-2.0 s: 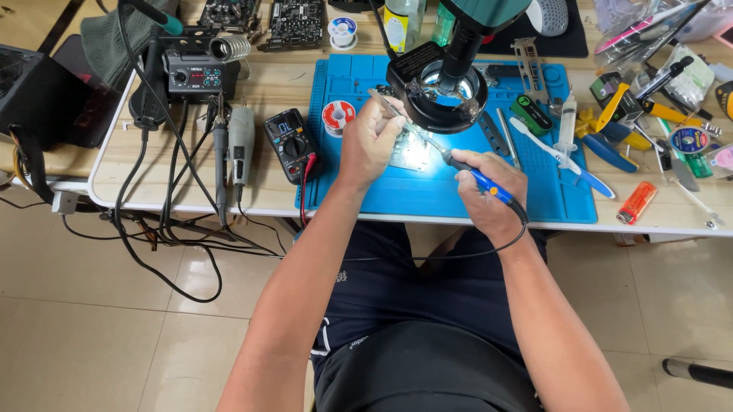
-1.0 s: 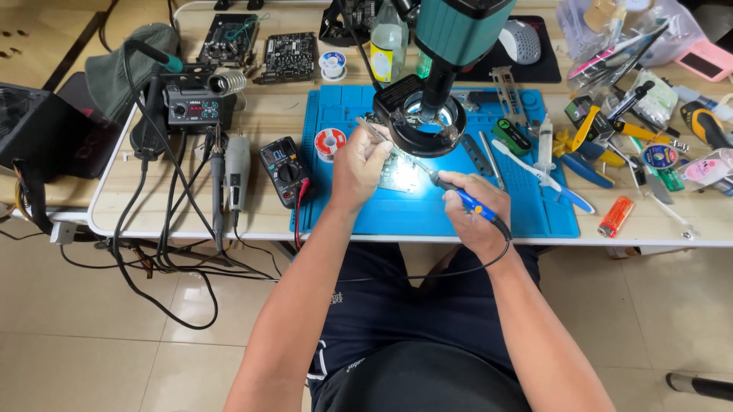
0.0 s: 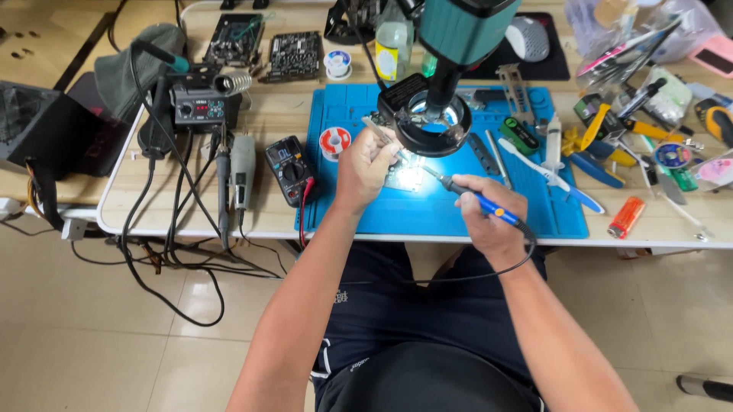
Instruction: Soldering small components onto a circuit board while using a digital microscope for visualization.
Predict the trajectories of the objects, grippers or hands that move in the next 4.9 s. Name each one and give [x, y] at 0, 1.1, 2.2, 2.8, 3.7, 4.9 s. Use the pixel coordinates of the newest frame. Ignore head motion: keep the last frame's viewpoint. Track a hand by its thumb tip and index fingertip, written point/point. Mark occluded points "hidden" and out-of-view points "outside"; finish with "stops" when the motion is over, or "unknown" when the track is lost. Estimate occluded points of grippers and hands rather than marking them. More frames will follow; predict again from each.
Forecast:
blue-handled soldering iron: [474, 198] [498, 176] [492, 178] stops
right hand: [466, 189]/[455, 181] [488, 173]/[475, 162] [481, 171]/[470, 167] [479, 177]/[468, 170] stops

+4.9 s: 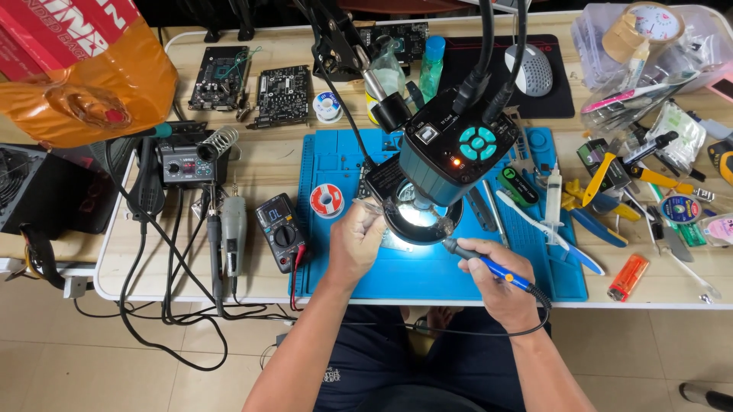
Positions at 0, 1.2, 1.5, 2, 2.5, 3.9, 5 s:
blue-handled soldering iron: [481, 260] [481, 259] [481, 260] [480, 261] [481, 260] [454, 267] [449, 267]
metal tweezers: [374, 209] [375, 209] [375, 209] [374, 207] [373, 206] [359, 215] [360, 221]
left hand: [388, 215]/[387, 207] [385, 216]/[386, 207] [386, 214]/[387, 205] [384, 216]/[386, 207] [383, 214]/[383, 205] [362, 214]/[364, 206] [365, 222]/[364, 212]
right hand: [470, 257]/[460, 244] [469, 255]/[459, 244] [470, 256]/[460, 244] [470, 256]/[459, 244] [471, 257]/[460, 245] [442, 272]/[436, 244] [433, 272]/[429, 245]

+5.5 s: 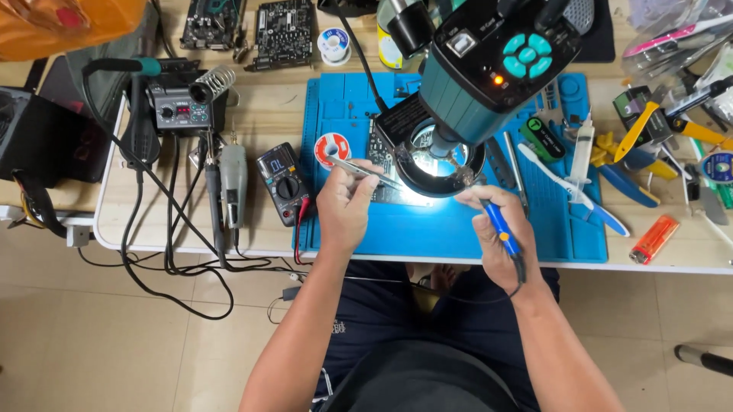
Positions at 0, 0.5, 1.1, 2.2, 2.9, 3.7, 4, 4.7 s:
blue-handled soldering iron: [490, 211] [465, 215] [495, 212] [503, 211] [513, 212] [533, 210] [531, 211] [526, 211]
metal tweezers: [364, 172] [365, 171] [367, 174] [379, 159] [379, 157] [411, 96] stops
left hand: [371, 174]/[372, 165] [371, 172]/[370, 163] [381, 174]/[383, 164] [391, 165]/[391, 154] [389, 161]/[391, 150] [420, 92]/[416, 81] [414, 92]/[410, 85] [424, 92]/[415, 92]
right hand: [476, 211]/[473, 189] [440, 222]/[451, 194] [484, 214]/[477, 195] [499, 209]/[481, 200] [513, 214]/[494, 202] [535, 215]/[514, 198] [530, 217]/[513, 199] [525, 218]/[505, 201]

